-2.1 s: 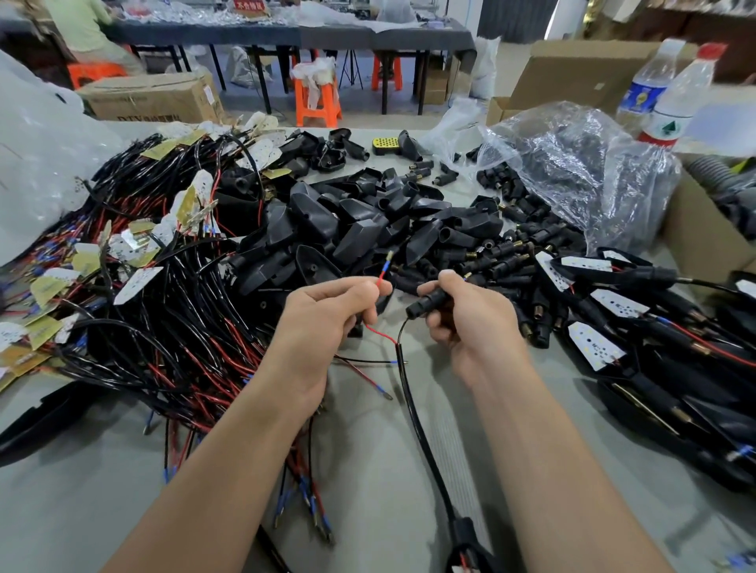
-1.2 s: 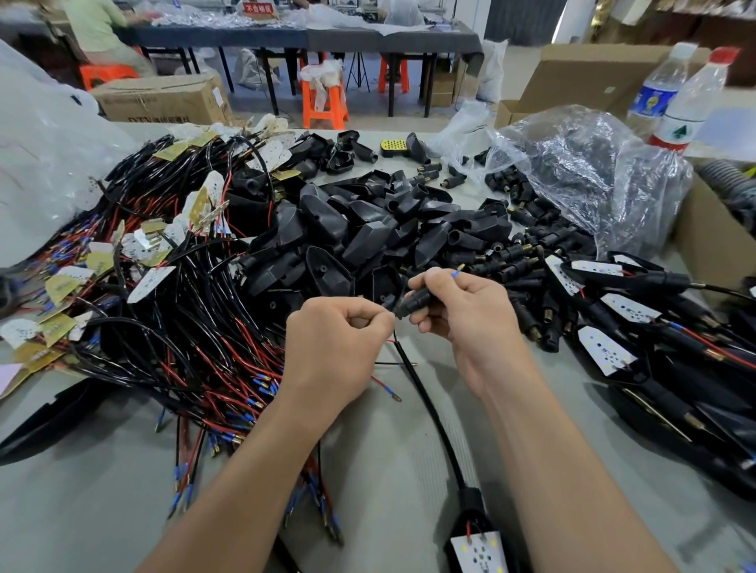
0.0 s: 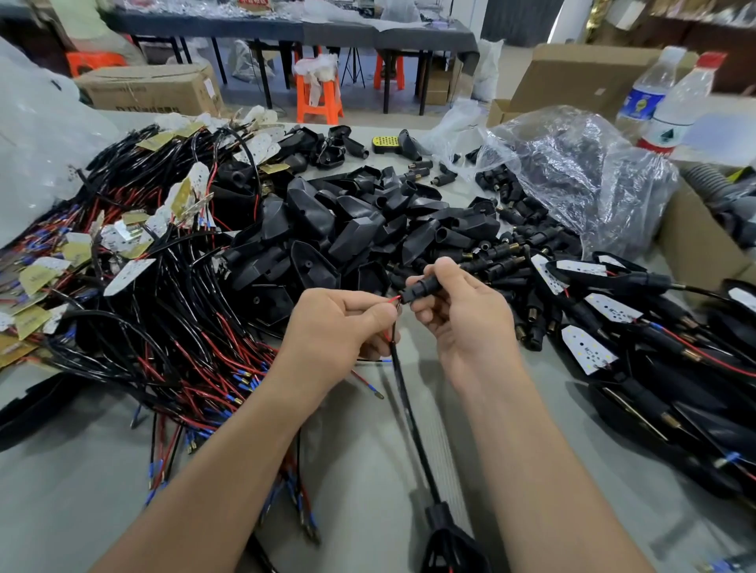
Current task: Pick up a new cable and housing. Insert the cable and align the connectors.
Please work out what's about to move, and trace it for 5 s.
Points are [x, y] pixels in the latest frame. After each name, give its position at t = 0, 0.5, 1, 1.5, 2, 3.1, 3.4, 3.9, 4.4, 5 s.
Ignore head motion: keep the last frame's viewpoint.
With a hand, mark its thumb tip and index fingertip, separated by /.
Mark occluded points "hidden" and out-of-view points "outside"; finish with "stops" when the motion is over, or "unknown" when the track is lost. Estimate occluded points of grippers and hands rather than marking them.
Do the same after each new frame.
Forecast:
black lamp housing with LED board and cable: [450, 547] [449, 547] [450, 552] [424, 541] [323, 435] [365, 351] [370, 324] [357, 310] [362, 309] [357, 297]
black rubber stem with threaded end: [423, 288] [424, 285] [404, 298] [416, 324] [411, 359] [428, 281] [447, 271] [424, 286] [421, 284] [409, 288]
left hand: [391, 312]/[404, 319] [392, 311]/[402, 319] [404, 305]/[408, 304] [407, 311]/[434, 321] [411, 355]/[429, 344] [391, 313]/[394, 300] [384, 298]/[397, 294] [376, 336]/[386, 288] [380, 341]/[395, 283] [377, 313]/[369, 277]
right hand: [433, 261]/[422, 275] [435, 258]/[420, 272] [401, 270]/[381, 287] [437, 256]/[416, 283] [534, 262]/[510, 268] [441, 264]/[437, 266] [467, 256]/[461, 254] [435, 267]/[423, 267] [435, 264]/[427, 267] [416, 274]/[411, 278]

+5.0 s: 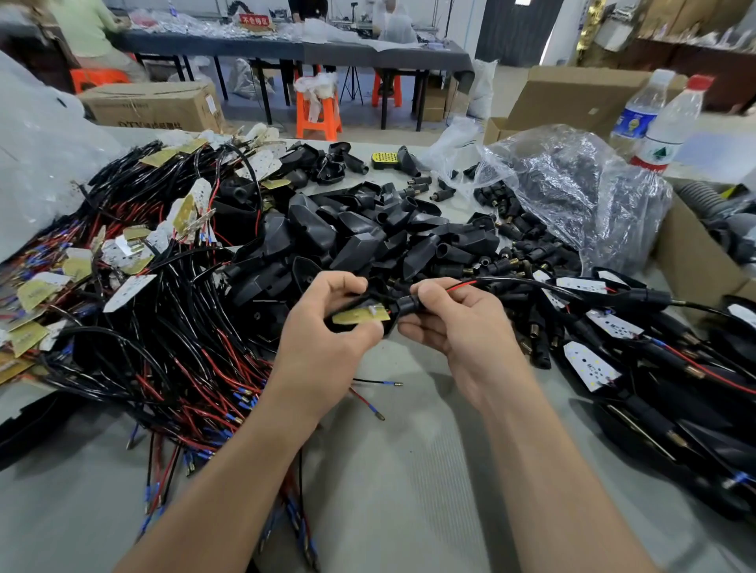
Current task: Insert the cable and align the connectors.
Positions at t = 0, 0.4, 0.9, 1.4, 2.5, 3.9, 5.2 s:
black lamp housing with LED board and cable: [358, 313] [363, 318] [354, 313] [356, 309] [337, 300] [626, 258] [626, 258]
black rubber stem with threaded end: [410, 304] [397, 310] [391, 303] [406, 297] [391, 320] [654, 282] [654, 282]
left hand: [379, 329]/[370, 293] [362, 301]/[362, 306] [350, 302]/[346, 323] [358, 290]/[368, 309] [320, 264]/[357, 297] [214, 309]/[211, 268] [251, 282]/[254, 250]
right hand: [417, 290]/[412, 294] [407, 297]/[402, 300] [396, 299]/[391, 297] [424, 274]/[415, 310] [363, 310]/[384, 329] [423, 372]/[416, 350] [353, 310]/[331, 327]

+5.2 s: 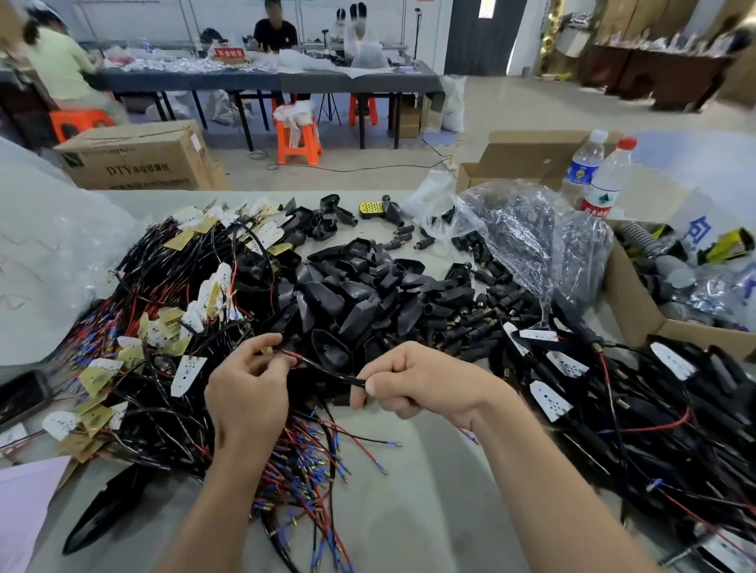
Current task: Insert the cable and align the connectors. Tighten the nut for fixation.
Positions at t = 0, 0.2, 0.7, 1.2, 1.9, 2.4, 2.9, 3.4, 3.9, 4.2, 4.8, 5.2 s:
black cable with LED board and red wire: [337, 375] [344, 330] [344, 382] [382, 349] [389, 340] [383, 351] [408, 294] [402, 291] [437, 306] [415, 307] [405, 334] [388, 342]
black plastic lamp housing: [330, 351] [330, 351] [330, 351] [330, 351] [330, 351] [330, 351] [326, 346] [348, 334] [368, 357] [355, 361] [359, 385] [361, 377]
left hand: [280, 360]/[282, 335] [300, 348]/[244, 309] [273, 319]/[261, 300] [340, 336]/[355, 320] [392, 386]/[375, 348] [366, 421]/[349, 350] [323, 348]/[303, 342] [348, 340]/[353, 325] [371, 371]/[376, 329] [361, 370]/[360, 330] [357, 362]/[375, 343] [344, 361]/[371, 347]
right hand: [367, 388]/[353, 404] [368, 353]/[351, 363] [375, 395]/[367, 406] [398, 370]/[383, 380] [375, 354]/[368, 370] [357, 392]/[350, 384] [393, 321]/[385, 318] [372, 330]/[366, 329] [381, 339]/[385, 346] [371, 360]/[381, 370] [363, 384]/[380, 401] [395, 340]/[406, 350]

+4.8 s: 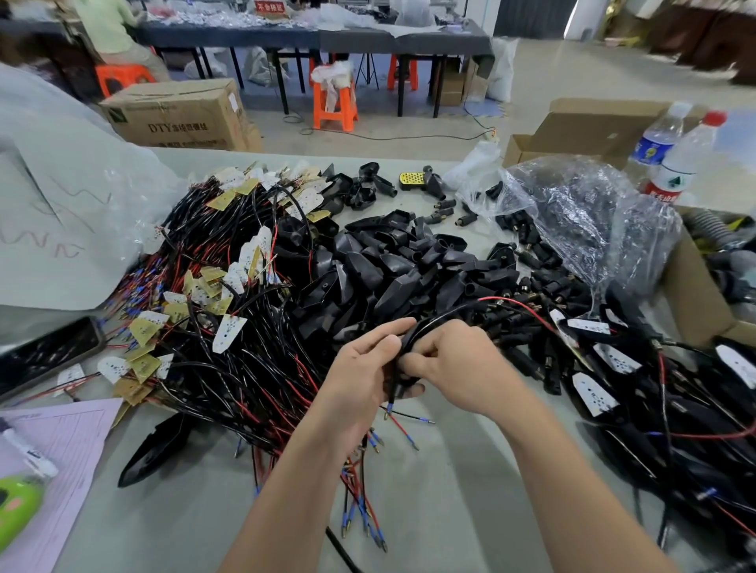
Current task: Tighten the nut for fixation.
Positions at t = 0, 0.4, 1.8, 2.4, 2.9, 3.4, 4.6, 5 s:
black cable with LED board and red wire: [449, 313] [430, 320] [408, 375] [404, 369] [404, 369] [411, 351] [421, 342] [415, 360]
black plastic lamp housing: [397, 360] [399, 352] [382, 308] [320, 308] [330, 318] [360, 301] [342, 306] [340, 320]
left hand: [397, 337]/[417, 321] [384, 336]/[412, 323] [365, 292]/[410, 296] [331, 308]/[345, 300] [346, 320]/[366, 306] [375, 339]/[379, 299] [345, 308]/[355, 288] [348, 307]/[363, 308]
right hand: [402, 361]/[418, 379] [439, 319]/[449, 330] [420, 385]/[418, 369] [459, 386]/[449, 387] [443, 377]/[425, 342] [428, 362]/[416, 352] [451, 361]/[437, 362] [435, 365]/[443, 387]

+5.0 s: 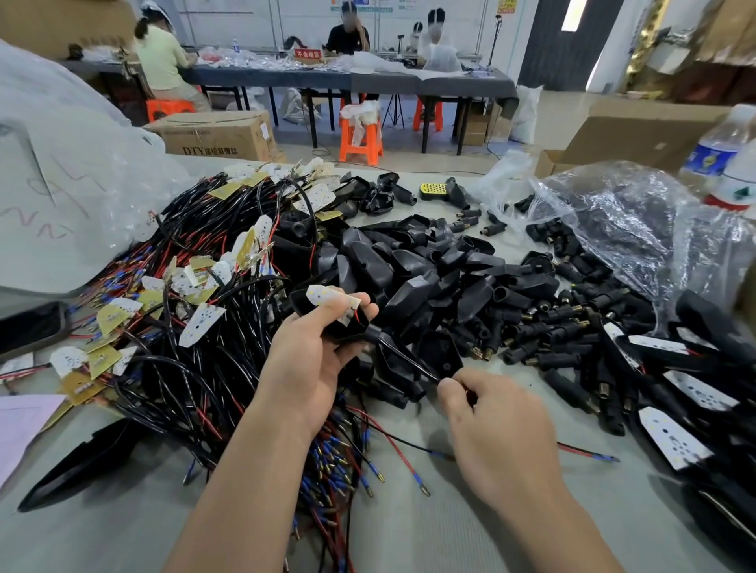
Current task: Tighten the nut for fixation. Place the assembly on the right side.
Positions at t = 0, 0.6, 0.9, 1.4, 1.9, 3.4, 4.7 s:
black cable with LED board and red wire: [425, 371] [424, 420] [433, 428] [430, 351] [535, 333] [455, 325] [406, 466]
black plastic lamp housing: [333, 312] [364, 336] [368, 328] [365, 329] [398, 370] [474, 448] [521, 504]
left hand: [345, 299]/[362, 297] [341, 285]/[392, 324] [389, 302]/[406, 328] [363, 301]/[379, 302] [398, 364]/[415, 318] [441, 336]/[435, 353] [383, 331]/[393, 330]
right hand: [451, 380]/[461, 411] [395, 339]/[392, 341] [392, 355]/[402, 345] [431, 357]/[414, 349] [442, 328]/[423, 324] [450, 373]/[459, 377] [480, 358]/[482, 347]

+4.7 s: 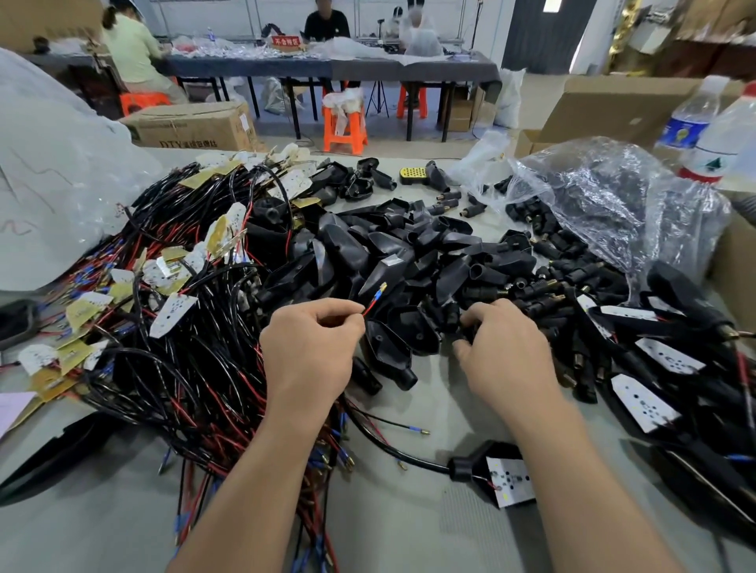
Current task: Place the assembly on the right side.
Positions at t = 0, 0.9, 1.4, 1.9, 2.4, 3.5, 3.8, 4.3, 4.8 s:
black cable with LED board and red wire: [384, 444] [393, 459] [396, 447] [396, 450] [398, 447] [401, 464] [402, 457] [413, 432] [414, 431]
black plastic lamp housing: [496, 474] [503, 496] [502, 493] [504, 494] [502, 492] [516, 498] [518, 498] [515, 497] [511, 498]
black rubber stem with threaded end: [468, 330] [431, 318] [451, 305] [450, 312] [446, 309] [449, 309] [442, 312] [439, 309] [431, 316]
left hand: [359, 313]/[367, 311] [374, 332]/[387, 323] [375, 321]/[405, 315] [375, 322]/[402, 313] [380, 315]/[404, 306] [392, 337]/[409, 302] [392, 326]/[403, 300] [397, 330]/[413, 339] [400, 330]/[414, 333]
right hand: [459, 336]/[460, 326] [437, 312]/[433, 307] [459, 301]/[457, 286] [458, 307]/[450, 291] [455, 300]/[446, 294] [458, 305]/[455, 292] [446, 314]/[443, 297] [449, 306]/[449, 295] [448, 299]/[421, 301]

